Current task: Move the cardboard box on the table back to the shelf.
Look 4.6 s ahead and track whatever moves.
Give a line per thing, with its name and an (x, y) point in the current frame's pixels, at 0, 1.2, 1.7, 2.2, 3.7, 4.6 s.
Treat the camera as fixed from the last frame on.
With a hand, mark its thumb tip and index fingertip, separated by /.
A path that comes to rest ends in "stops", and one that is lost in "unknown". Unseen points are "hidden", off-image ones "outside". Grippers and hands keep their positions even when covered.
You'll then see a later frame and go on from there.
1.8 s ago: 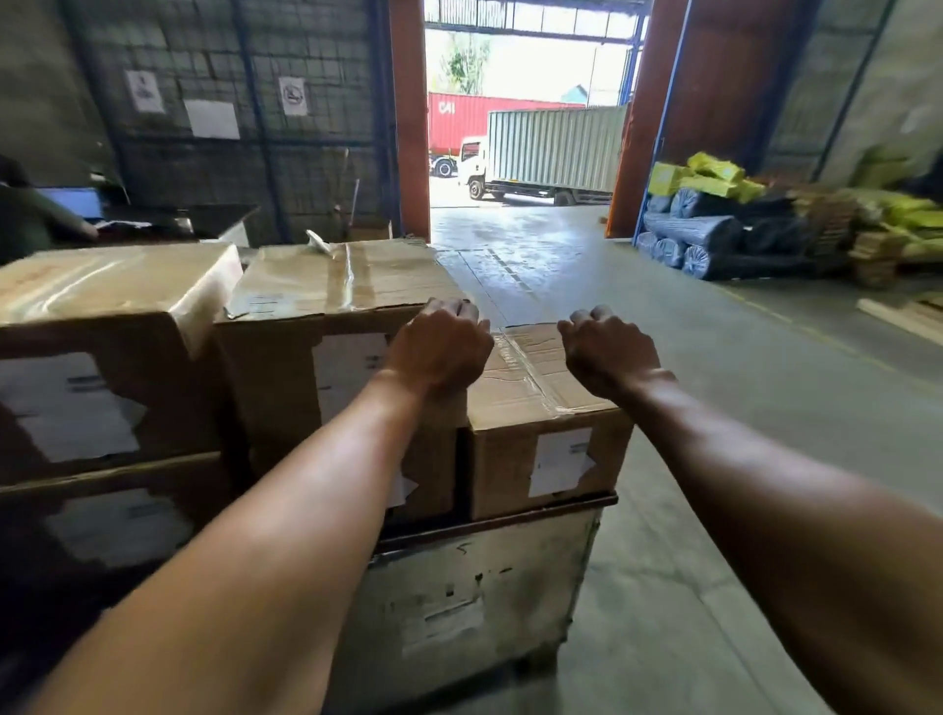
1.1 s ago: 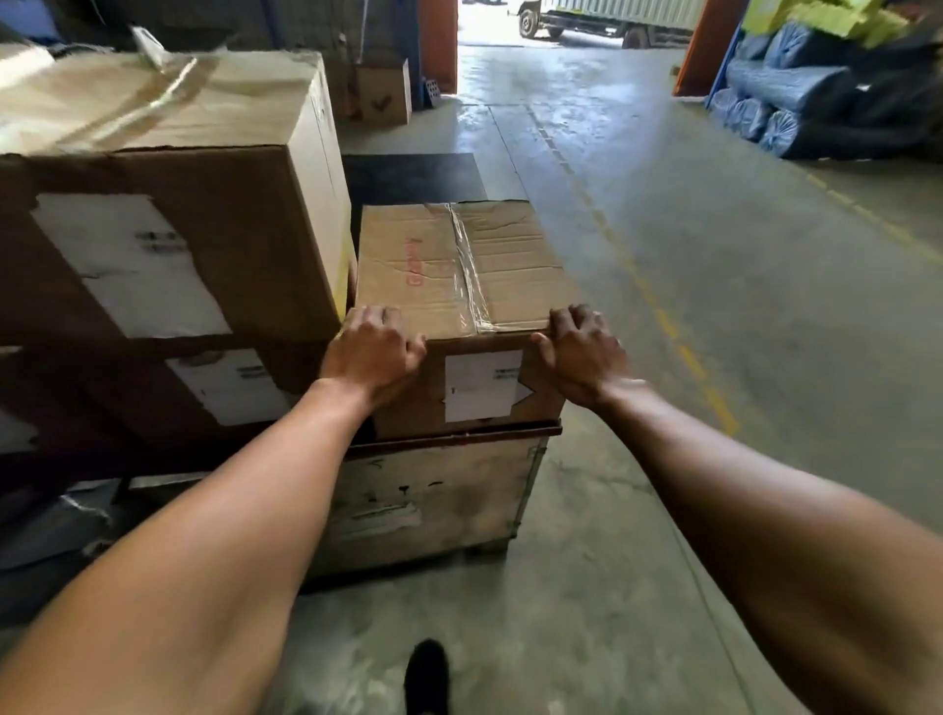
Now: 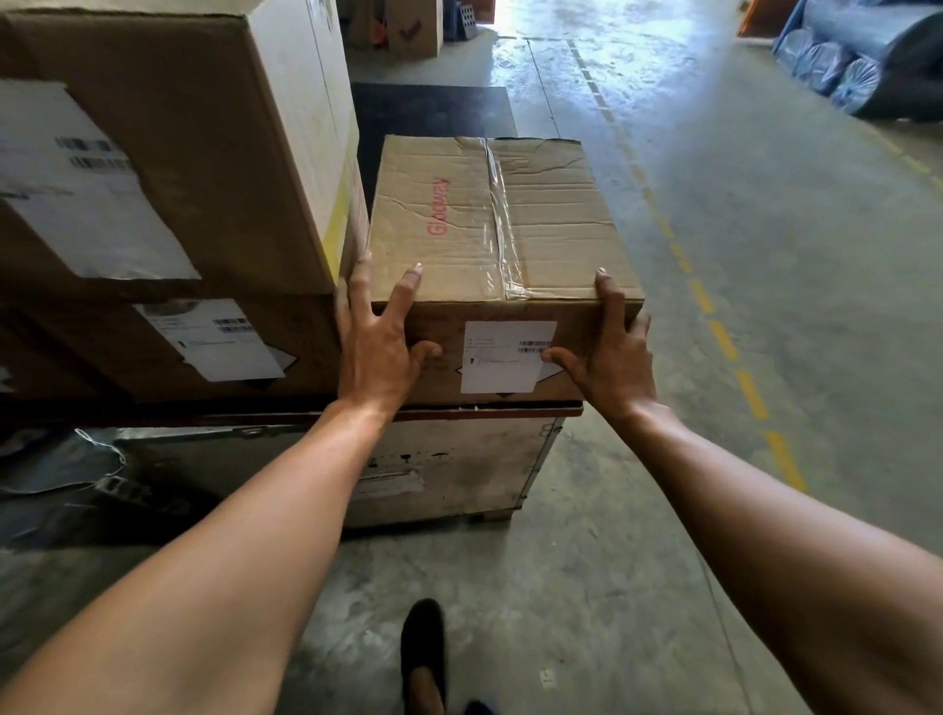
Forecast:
cardboard box with clear tape and red print: (494, 277) (586, 141) outside hidden hidden hidden
left hand: (434, 344)/(417, 269) (489, 190)/(468, 60) unknown
right hand: (546, 352)/(598, 274) (640, 248)/(752, 121) unknown

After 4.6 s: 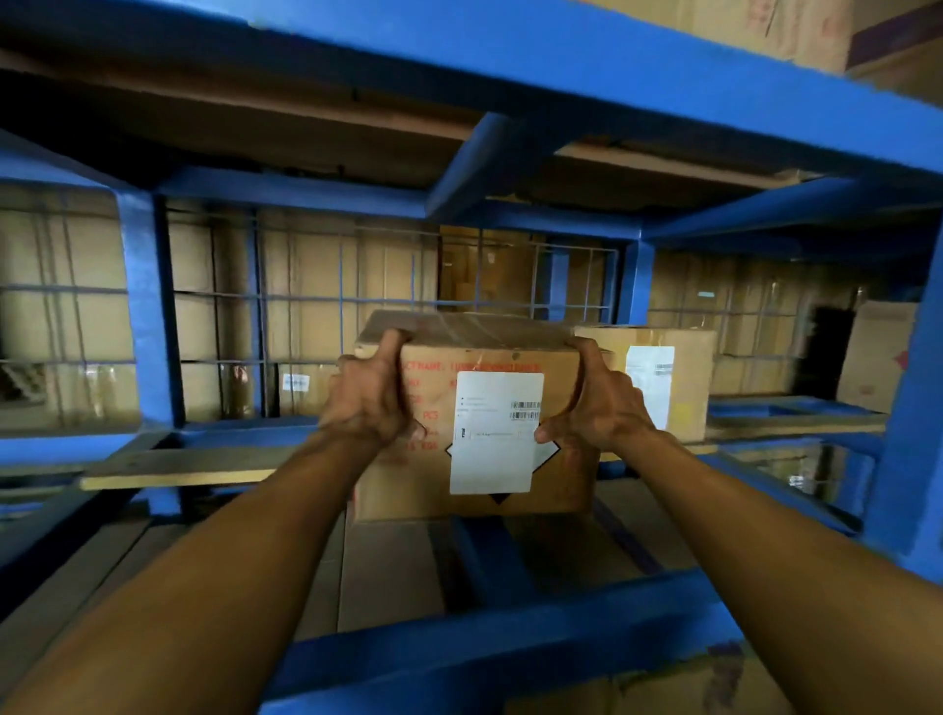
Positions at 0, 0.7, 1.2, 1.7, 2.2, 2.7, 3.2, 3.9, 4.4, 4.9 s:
cardboard box with clear tape and red print: (474, 420) (467, 413) (451, 405) (455, 402) (457, 390) stops
left hand: (417, 411)/(408, 340) (469, 369)/(440, 315) (448, 361)/(422, 315) (447, 360)/(421, 319) (542, 354)/(518, 323) (788, 364)/(759, 376) outside unknown
right hand: (530, 436)/(568, 341) (513, 380)/(537, 323) (487, 369)/(507, 324) (489, 371)/(506, 326) (601, 356)/(613, 332) (936, 373)/outside unknown

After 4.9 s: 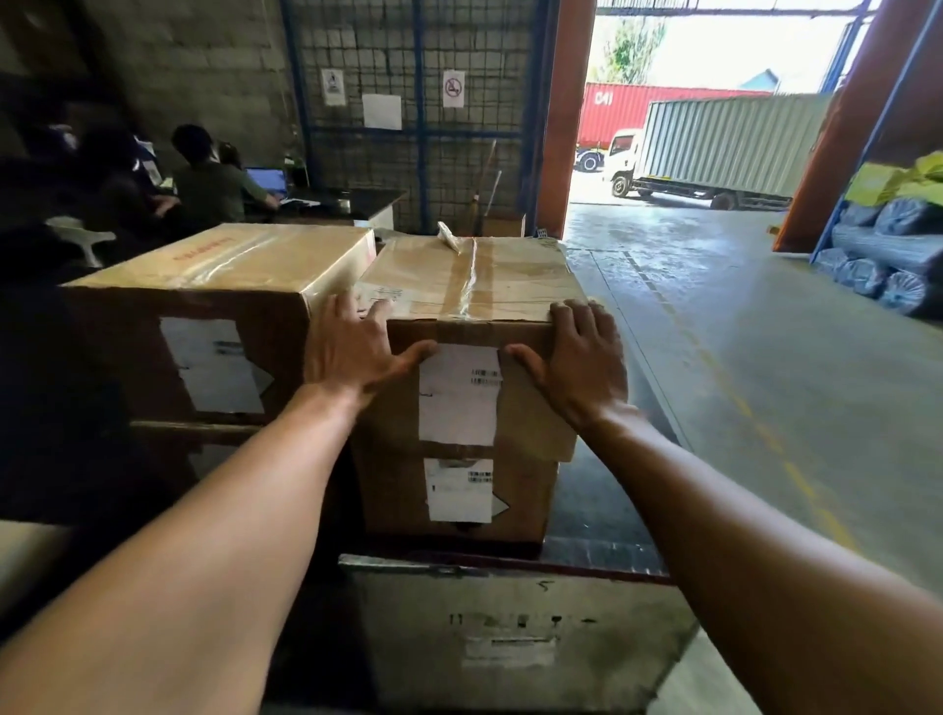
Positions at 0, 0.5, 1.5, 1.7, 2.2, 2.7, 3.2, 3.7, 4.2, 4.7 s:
cardboard box with brown tape and yellow print: (464, 361) (462, 354) (21, 79) outside hidden hidden hidden hidden hidden hidden
left hand: (437, 340)/(383, 301) (419, 352)/(363, 309) outside outside unknown
right hand: (506, 341)/(555, 307) (499, 391)/(553, 314) (164, 146)/outside outside outside unknown

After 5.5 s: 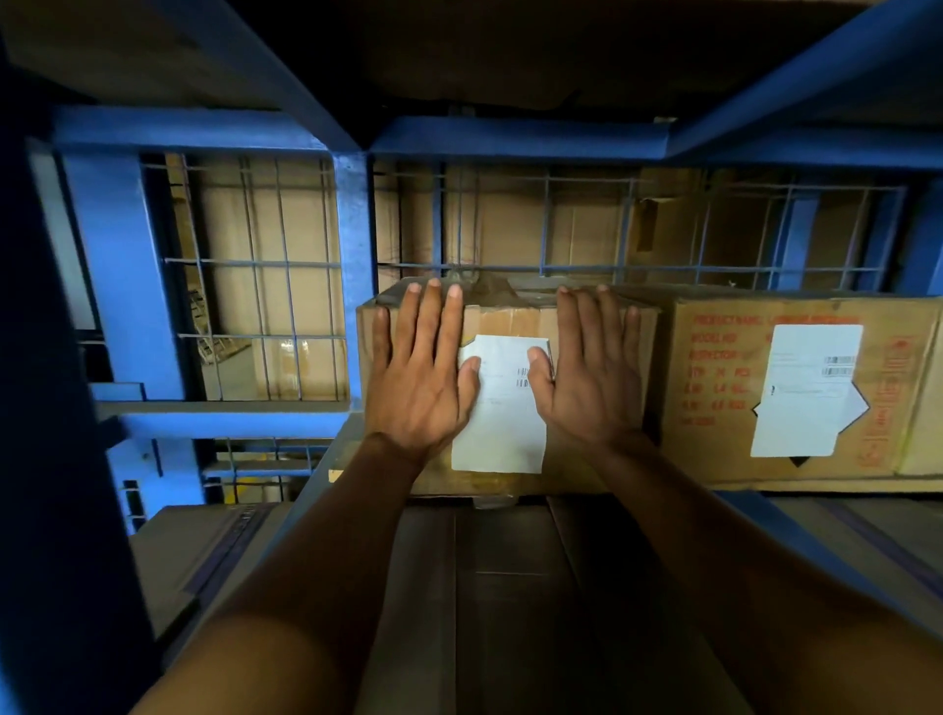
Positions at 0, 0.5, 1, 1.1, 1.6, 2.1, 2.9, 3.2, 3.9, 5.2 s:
cardboard box with brown tape and yellow print: (504, 391) (507, 384) (516, 394) (529, 397) (509, 409) stops
left hand: (470, 356)/(444, 289) (469, 346)/(445, 285) (487, 342)/(452, 277) (503, 338)/(468, 273) (788, 360)/(740, 355) unknown
right hand: (536, 347)/(569, 292) (533, 339)/(563, 290) (548, 352)/(565, 282) (582, 349)/(597, 288) outside unknown

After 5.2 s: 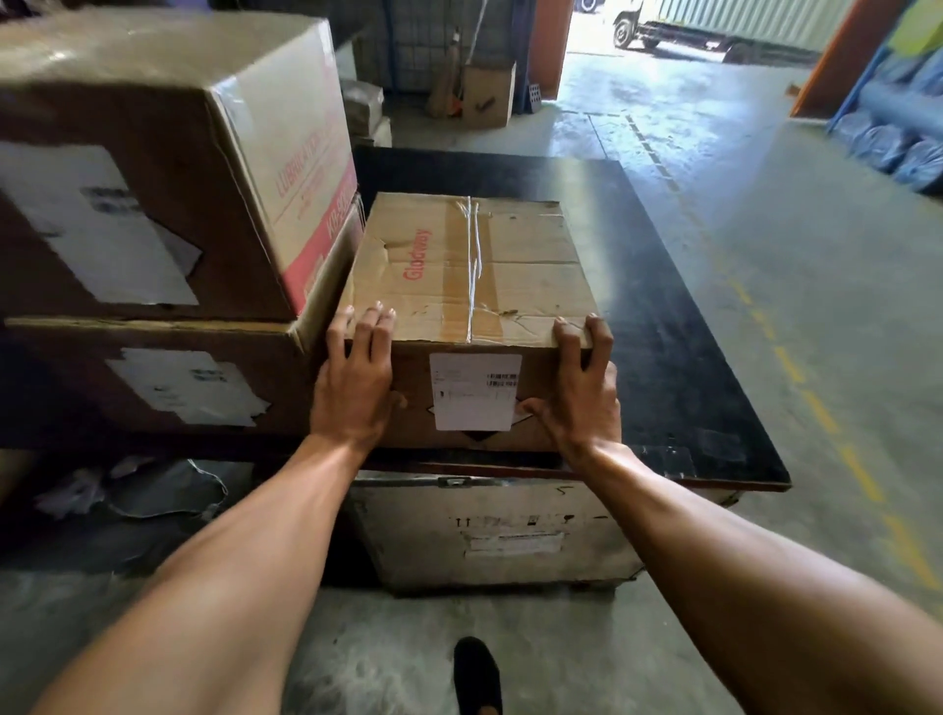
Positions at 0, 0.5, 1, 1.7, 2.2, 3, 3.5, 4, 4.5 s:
Glodway cardboard box with brown tape: (469, 324) (555, 102) hidden hidden hidden hidden hidden hidden hidden
left hand: (399, 411)/(383, 315) (409, 147)/(409, 10) unknown
right hand: (527, 402)/(555, 325) (643, 204)/(713, 30) unknown

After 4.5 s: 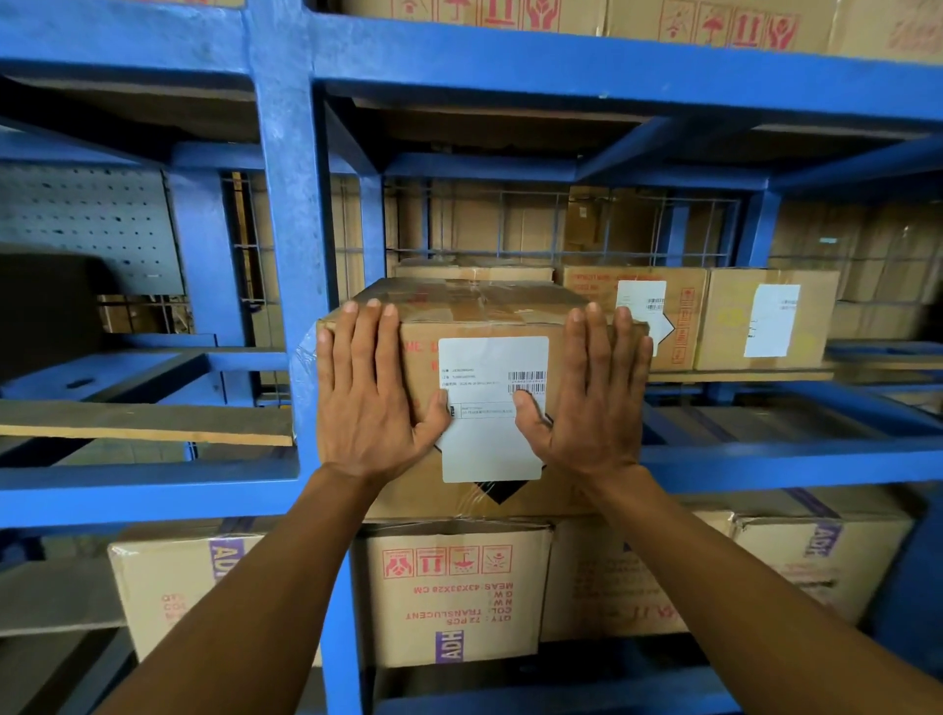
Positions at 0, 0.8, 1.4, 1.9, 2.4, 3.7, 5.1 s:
Glodway cardboard box with brown tape: (483, 401) (476, 389) (486, 400) (440, 390) hidden hidden hidden
left hand: (440, 379)/(379, 306) (438, 359)/(388, 296) (448, 363)/(401, 297) (662, 325)/(638, 258) outside unknown
right hand: (522, 379)/(581, 309) (512, 358)/(561, 300) (530, 366)/(567, 299) (783, 348)/(844, 310) unknown

